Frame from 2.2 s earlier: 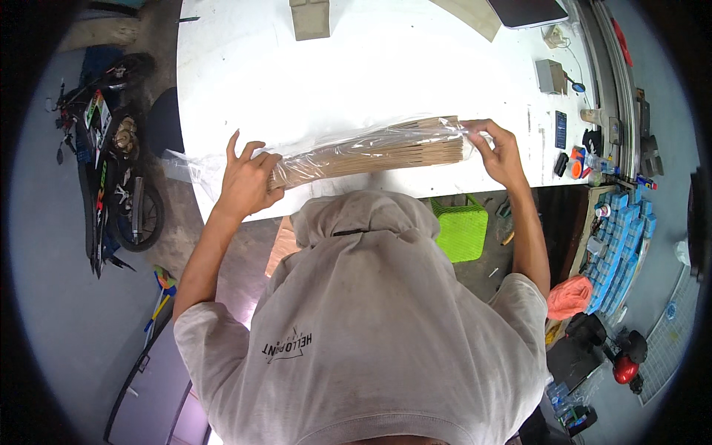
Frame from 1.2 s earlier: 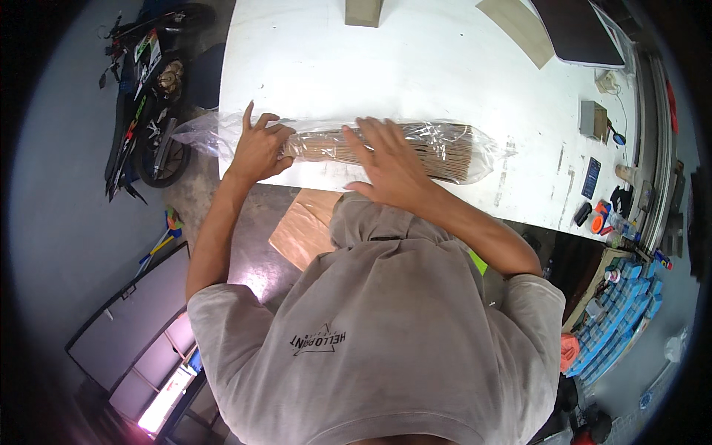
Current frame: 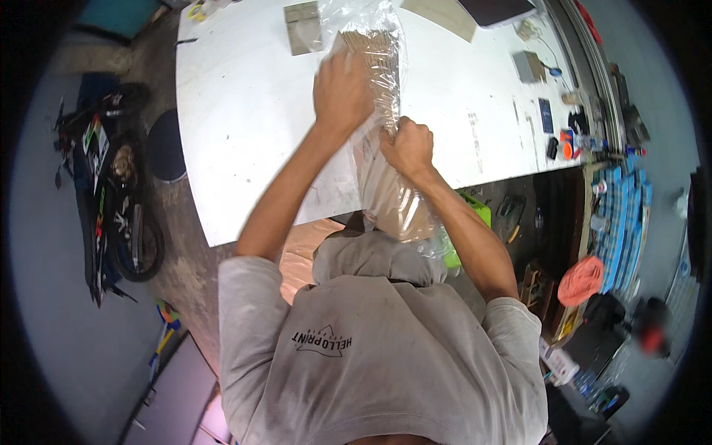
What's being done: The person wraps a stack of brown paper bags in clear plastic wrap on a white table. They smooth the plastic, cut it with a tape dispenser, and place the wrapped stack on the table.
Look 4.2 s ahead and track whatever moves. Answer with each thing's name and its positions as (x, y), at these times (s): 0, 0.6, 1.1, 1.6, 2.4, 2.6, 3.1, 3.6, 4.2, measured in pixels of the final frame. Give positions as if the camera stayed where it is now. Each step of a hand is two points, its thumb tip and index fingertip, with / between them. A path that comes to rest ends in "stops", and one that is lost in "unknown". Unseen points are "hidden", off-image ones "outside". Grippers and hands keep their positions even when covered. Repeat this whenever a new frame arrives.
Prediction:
stack of brown paper bags in clear plastic: (380, 133) (366, 129) (369, 111) (350, 107) (359, 110) (355, 116) stops
orange and blue tape dispenser: (566, 145) (566, 145) (566, 145) (566, 145) (573, 155) (518, 149) (380, 118) (382, 126) (381, 119)
left hand: (368, 83)/(359, 51) (386, 128)/(362, 120) (350, 116)/(348, 93) (320, 130)/(304, 117) (346, 115)/(323, 98) (351, 118)/(325, 106) (354, 116)/(325, 89) (350, 124)/(333, 97) (357, 122)/(340, 110)
right hand: (383, 132)/(399, 133) (365, 145)/(372, 132) (337, 146)/(347, 125) (552, 153)/(555, 150) (573, 164)/(571, 161) (522, 166)/(512, 148) (391, 150)/(381, 109) (384, 155)/(384, 122) (392, 153)/(381, 108)

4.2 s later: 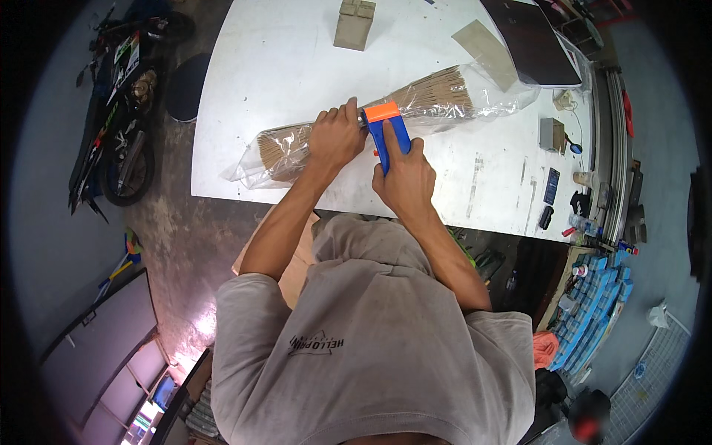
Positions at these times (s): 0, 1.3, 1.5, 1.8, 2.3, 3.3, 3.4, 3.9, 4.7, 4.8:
stack of brown paper bags in clear plastic: (362, 122) (364, 122) (368, 121) (366, 122) (374, 126) (347, 143) (351, 142) (347, 145) (344, 167) (349, 190)
orange and blue tape dispenser: (386, 133) (378, 148) (404, 204) (436, 190) (452, 183) (458, 202) stops
left hand: (365, 128)/(352, 112) (375, 128)/(350, 111) (376, 127)/(353, 107) (374, 123)/(368, 100) (380, 129)/(371, 111) (294, 178)/(255, 101) (292, 176)/(262, 96) (279, 178)/(259, 109) (226, 215)/(252, 204) (245, 159)/(270, 152)
right hand: (384, 168)/(389, 124) (372, 182)/(379, 150) (379, 204)/(380, 185) (437, 195)/(446, 188) (440, 190)/(457, 177) (423, 191)/(481, 114) (424, 197)/(468, 120) (420, 188)/(465, 115) (490, 184)/(449, 184) (447, 155)/(442, 160)

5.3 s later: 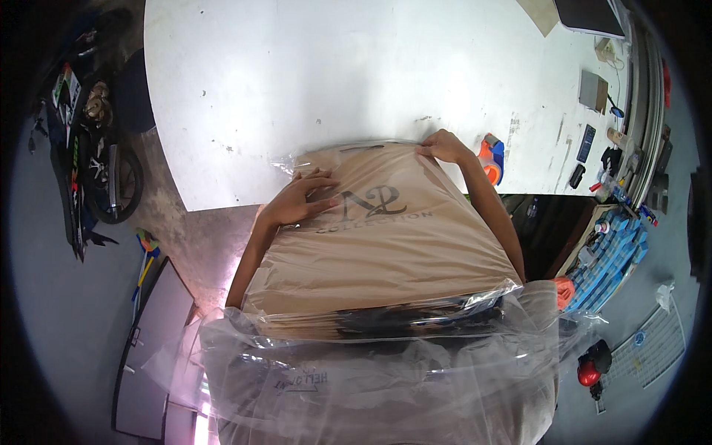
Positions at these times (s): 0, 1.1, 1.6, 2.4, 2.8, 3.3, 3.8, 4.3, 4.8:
stack of brown paper bags in clear plastic: (378, 245) (373, 255) (371, 257) (371, 258) (370, 262) (386, 289) (389, 282) (375, 257) (374, 281)
left hand: (335, 205)/(333, 182) (347, 214)/(350, 196) (345, 215)/(351, 196) (347, 217)/(350, 196) (335, 222)/(338, 204) (261, 291)/(282, 269) (240, 265)/(267, 228) (216, 225)/(220, 198) (226, 271)/(233, 205)
right hand: (417, 151)/(424, 149) (423, 162)/(427, 162) (419, 162)/(421, 164) (425, 161)/(428, 160) (427, 199)/(426, 190) (507, 307)/(469, 279) (494, 289)/(489, 248) (516, 314)/(496, 239) (543, 306)/(536, 216)

